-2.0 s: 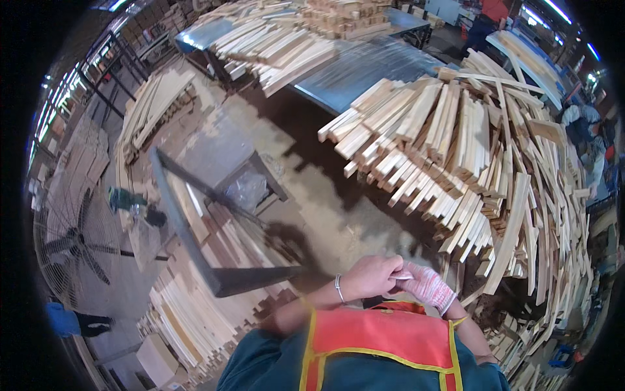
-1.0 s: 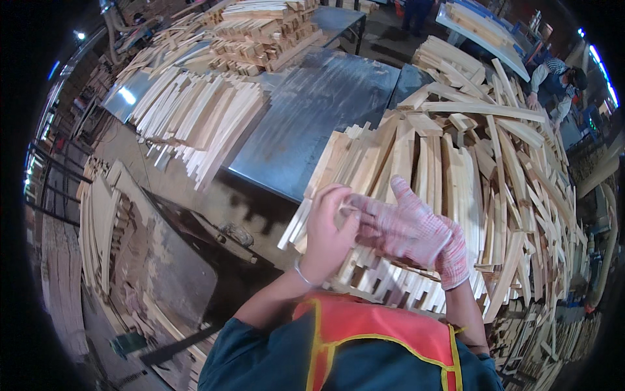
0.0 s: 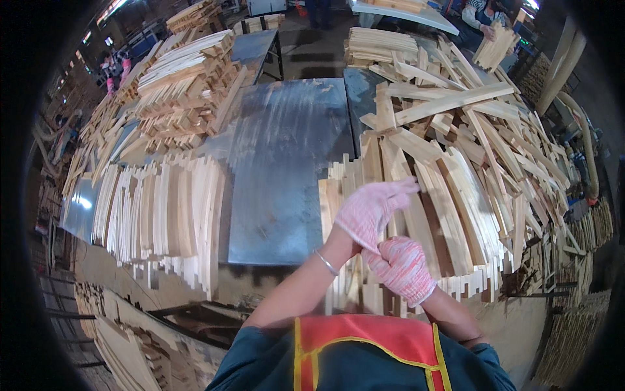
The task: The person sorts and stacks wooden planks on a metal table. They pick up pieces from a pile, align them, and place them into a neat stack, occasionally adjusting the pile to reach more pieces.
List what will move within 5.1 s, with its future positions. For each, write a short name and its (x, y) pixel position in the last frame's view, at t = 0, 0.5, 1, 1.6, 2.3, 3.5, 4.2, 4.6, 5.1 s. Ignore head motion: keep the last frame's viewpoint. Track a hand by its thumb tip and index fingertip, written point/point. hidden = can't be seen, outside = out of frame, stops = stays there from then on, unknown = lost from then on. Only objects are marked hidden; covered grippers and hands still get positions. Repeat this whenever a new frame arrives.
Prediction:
tapered wooden plank: (385, 110) (385, 110) (374, 109) (337, 152) (299, 138) (267, 135) (270, 129) stops
broad pale wooden plank: (451, 103) (451, 103) (451, 103) (429, 113) (305, 134) (269, 120) (275, 114) stops
angle-cut wooden plank: (410, 145) (410, 145) (410, 145) (410, 145) (368, 120) (275, 130) (280, 124) stops
long pale wooden plank: (467, 102) (467, 102) (467, 102) (467, 102) (467, 102) (367, 80) (282, 85) (284, 87) (281, 82)
curved wooden plank: hidden hidden hidden hidden hidden hidden (385, 63) (350, 78) (290, 122)
left hand: (411, 203)/(420, 192) (379, 191)/(388, 160) (337, 136)/(339, 136) (338, 140)/(341, 145) (304, 137)/(313, 142) (266, 151)/(251, 136) (277, 157)/(268, 133) (277, 156)/(271, 136) (281, 151)/(269, 133)
right hand: (363, 256)/(377, 258) (296, 257)/(320, 265) (368, 145)/(376, 125) (418, 123)/(411, 106) (364, 145)/(371, 124) (399, 96)/(393, 87) (401, 80)/(384, 85) (335, 113)/(341, 113) (388, 98)/(399, 80)

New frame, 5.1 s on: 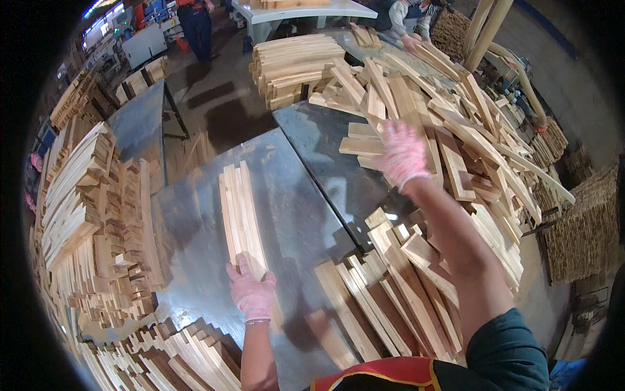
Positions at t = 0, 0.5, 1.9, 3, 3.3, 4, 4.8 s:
tapered wooden plank: (230, 237) (234, 235) (233, 227) (233, 249) (210, 238) hidden hidden
broad pale wooden plank: (237, 235) (241, 232) (241, 225) (242, 248) (218, 237) hidden hidden
angle-cut wooden plank: (244, 234) (248, 231) (249, 225) (252, 245) (228, 236) hidden hidden
long pale wooden plank: (251, 233) (255, 230) (257, 224) (257, 244) (235, 235) hidden hidden
curved wooden plank: (258, 232) (261, 229) (265, 223) (263, 243) (242, 235) hidden hidden
tan curved wooden plank: (410, 117) (423, 138) (273, 221) (265, 245) (245, 235) hidden hidden
curved wooden plank: hidden hidden (280, 221) (282, 240) (263, 233) hidden hidden
tapered wooden slat: hidden hidden (395, 132) (395, 132) (395, 132) (376, 116) (279, 203)
curved wooden slat: hidden hidden hidden hidden hidden (429, 131) (378, 111)
left hand: (268, 276)/(237, 256) (271, 275)/(240, 253) (287, 261)/(251, 244) (253, 291)/(228, 283) (235, 301)/(225, 300) (216, 300)/(192, 287) (297, 209)/(295, 208)
right hand: (382, 153)/(390, 122) (434, 170)/(431, 151) (298, 283)/(292, 257) (296, 299)/(304, 270) (251, 290)/(264, 273) (417, 171)/(414, 156) (392, 160)/(397, 139)

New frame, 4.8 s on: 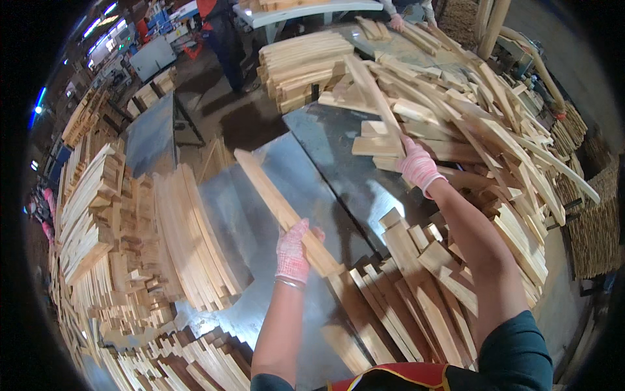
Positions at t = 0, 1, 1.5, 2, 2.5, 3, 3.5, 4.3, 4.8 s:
tapered wooden slat: (288, 213) (220, 227) hidden hidden hidden hidden hidden hidden hidden
curved wooden slat: (381, 109) (231, 230) hidden hidden hidden hidden hidden hidden hidden
pale wooden plank: hidden (525, 164) (466, 253) (346, 246) (290, 221) (208, 215) hidden hidden hidden
long curved wooden plank: hidden hidden (532, 160) (513, 153) (300, 220) (220, 213) (220, 222) hidden hidden
flat wooden plank: hidden hidden hidden hidden (469, 152) (465, 145) (287, 191) (222, 215) hidden
pair of wooden planks: hidden hidden hidden hidden (413, 150) (413, 150) (413, 150) (411, 171) (277, 145)
left hand: (304, 221)/(302, 219) (232, 256)/(215, 231) (416, 306)/(425, 277) (352, 292)/(346, 256) (317, 228)/(292, 219) (231, 242)/(204, 222) (291, 209)/(287, 202) (240, 247)/(220, 225) (376, 194)/(370, 163)
right hand: (401, 160)/(404, 137) (517, 180)/(523, 164) (429, 383)/(412, 378) (530, 199)/(528, 169) (317, 261)/(319, 229) (481, 145)/(466, 151) (381, 209)/(389, 171) (449, 180)/(430, 153) (299, 171)/(301, 138)

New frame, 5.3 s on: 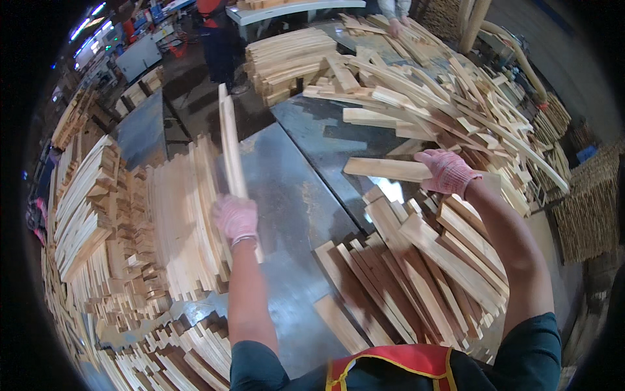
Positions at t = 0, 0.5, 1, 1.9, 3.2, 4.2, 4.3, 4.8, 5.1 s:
pair of wooden planks: (236, 171) (251, 185) (251, 185) hidden hidden hidden hidden hidden hidden
flat wooden plank: (418, 172) (423, 168) (238, 159) (231, 173) (227, 187) hidden hidden hidden hidden
light wooden slat: hidden hidden (460, 77) (244, 167) (246, 174) (229, 177) (227, 177) hidden hidden
pair of curved wooden planks: hidden hidden hidden (403, 82) (296, 161) (242, 175) (241, 175) (237, 171) hidden
pale wooden slat: hidden hidden (408, 107) (408, 107) (408, 107) (392, 114) (379, 108) (264, 152) (247, 174)
left hand: (245, 204)/(226, 198) (339, 212)/(319, 163) (242, 193)/(229, 183) (246, 196)/(229, 181) (278, 204)/(271, 194) (258, 209)/(240, 185) (260, 208)/(241, 184) (269, 186)/(258, 175) (259, 192)/(240, 170)
right hand: (426, 186)/(419, 157) (414, 179)/(397, 158) (467, 72)/(448, 77) (421, 99)/(432, 84) (305, 182)/(310, 173) (399, 128)/(396, 105) (385, 123)/(382, 100) (330, 86)/(341, 65) (351, 86)/(353, 85)

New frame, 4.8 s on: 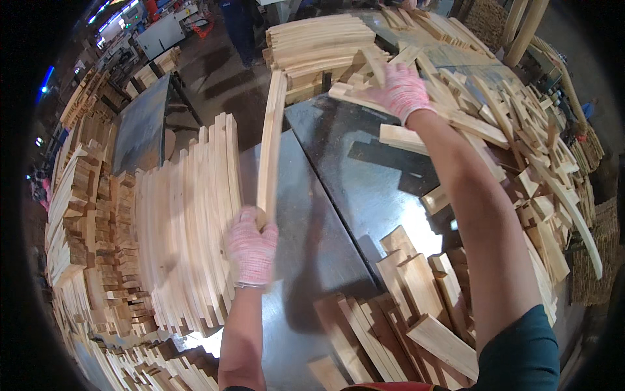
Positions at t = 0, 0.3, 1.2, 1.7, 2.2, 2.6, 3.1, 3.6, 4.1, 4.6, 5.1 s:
pale wooden slat: (269, 171) (246, 196) (242, 188) hidden hidden hidden hidden hidden hidden hidden hidden
curved wooden slat: (379, 68) (385, 76) (347, 97) (276, 176) (268, 192) hidden hidden hidden hidden hidden hidden
curved wooden plank: hidden hidden (446, 113) (459, 119) (343, 152) (265, 179) (282, 186) hidden hidden hidden hidden
wide wooden plank: hidden hidden hidden (485, 171) (485, 171) (489, 171) (429, 107) (276, 195) (280, 189) hidden hidden
wide pale wooden plank: (406, 139) (406, 139) (406, 139) (406, 139) (406, 139) (406, 139) (406, 139) (403, 118) (336, 139) (279, 184) (274, 172)
bowed wooden plank: hidden (405, 110) (405, 110) (405, 110) (405, 110) (405, 110) (405, 110) (405, 110) (405, 110) (391, 119) (302, 165)
left hand: (269, 224)/(256, 207) (259, 223)/(236, 194) (274, 223)/(249, 197) (283, 219)/(271, 200) (324, 196)/(308, 173) (277, 216)/(253, 192) (426, 180)/(408, 145) (279, 213)/(254, 185) (359, 170)/(347, 162) (303, 194)/(280, 169) (319, 180)/(299, 167)
right hand: (366, 91)/(383, 63) (394, 94)/(396, 92) (386, 136)/(392, 120) (468, 146)/(479, 138) (341, 162)/(342, 146) (481, 175)/(480, 159) (445, 15)/outside (445, 139)/(434, 115) (405, 101)/(408, 77) (422, 141)/(419, 137) (479, 144)/(482, 139)

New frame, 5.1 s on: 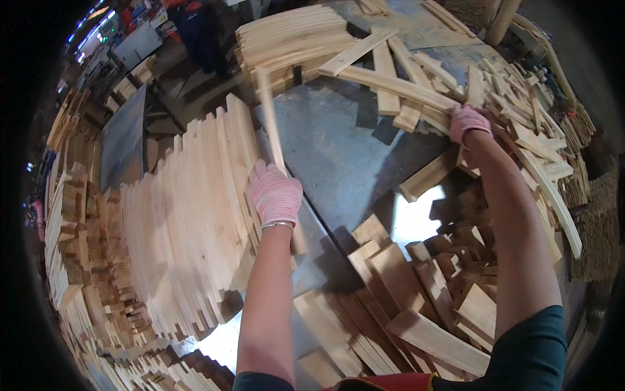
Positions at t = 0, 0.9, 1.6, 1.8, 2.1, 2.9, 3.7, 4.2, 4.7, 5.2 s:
bowed wooden plank: (278, 161) (260, 175) hidden hidden hidden hidden hidden hidden hidden hidden
light wooden slat: (444, 122) (267, 176) (269, 175) hidden hidden hidden hidden hidden hidden hidden
long wooden slat: (395, 86) (395, 86) (339, 104) (280, 163) (283, 165) (278, 185) hidden hidden hidden hidden
tan wooden plank: hidden hidden (434, 113) (434, 113) (430, 109) (287, 187) hidden hidden hidden hidden
left hand: (293, 176)/(273, 164) (284, 206)/(261, 172) (285, 200)/(264, 171) (294, 191)/(272, 162) (292, 197)/(272, 165) (308, 189)/(286, 161) (377, 372)/(369, 348) (452, 354)/(426, 332) (469, 351)/(427, 348) (500, 356)/(483, 333)
right hand: (462, 125)/(465, 120) (335, 131)/(337, 100) (350, 146)/(354, 135) (306, 180)/(306, 161) (420, 115)/(434, 95) (302, 160)/(299, 153) (534, 346)/(541, 333) (531, 279)/(533, 257) (521, 307)/(520, 280) (521, 300)/(518, 290)

